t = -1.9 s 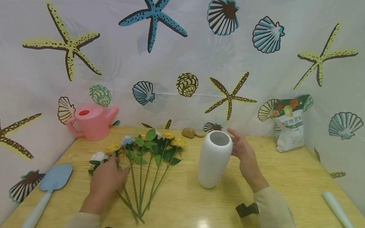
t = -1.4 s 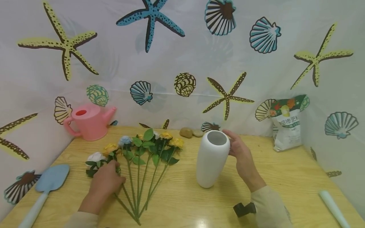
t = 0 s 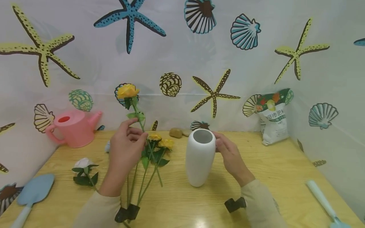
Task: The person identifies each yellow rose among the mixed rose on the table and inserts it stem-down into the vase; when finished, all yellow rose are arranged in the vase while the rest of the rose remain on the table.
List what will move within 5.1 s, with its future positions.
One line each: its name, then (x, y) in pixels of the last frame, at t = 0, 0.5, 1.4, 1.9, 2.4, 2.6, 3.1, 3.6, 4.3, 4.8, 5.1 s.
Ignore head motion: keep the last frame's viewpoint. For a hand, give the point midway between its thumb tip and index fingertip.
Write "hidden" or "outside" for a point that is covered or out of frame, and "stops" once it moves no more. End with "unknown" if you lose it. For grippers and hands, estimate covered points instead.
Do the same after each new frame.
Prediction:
yellow rose: (140, 122) (160, 82) (189, 107) (197, 119) (201, 123) stops
yellow rose: (136, 172) (136, 172) (136, 172) (136, 172) (136, 172) (136, 172) (136, 172) (136, 172) (126, 164) (125, 161) (130, 149)
left hand: (141, 125) (161, 90) (186, 113) (190, 126) (192, 128) (187, 128) (142, 138) (125, 156) (127, 164) (127, 161) (132, 146)

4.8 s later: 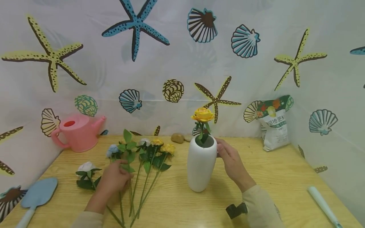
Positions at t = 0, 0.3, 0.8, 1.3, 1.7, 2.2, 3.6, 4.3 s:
yellow rose: (129, 163) (134, 151) (149, 101) (158, 76) (176, 98) (188, 111) (192, 127) (192, 127)
left hand: (130, 164) (135, 150) (154, 111) (167, 91) (179, 106) (188, 121) (168, 143) (147, 166)

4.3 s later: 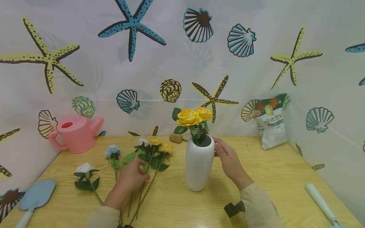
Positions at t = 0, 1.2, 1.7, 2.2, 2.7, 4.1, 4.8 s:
yellow rose: (149, 165) (149, 132) (153, 102) (155, 80) (164, 89) (174, 115) (180, 127)
left hand: (146, 166) (151, 142) (159, 115) (166, 100) (174, 109) (178, 125) (186, 134)

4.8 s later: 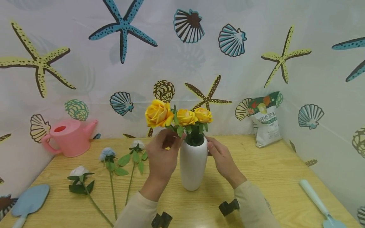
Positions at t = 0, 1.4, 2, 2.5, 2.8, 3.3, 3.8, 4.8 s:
yellow rose: (173, 128) (182, 132) stops
yellow rose: (157, 171) (157, 171) (157, 171) (157, 171) (157, 173) (158, 171) (155, 137) (144, 94)
left hand: (178, 134) (178, 139) (164, 146) (155, 166) (153, 170) (155, 170) (155, 142) (162, 114)

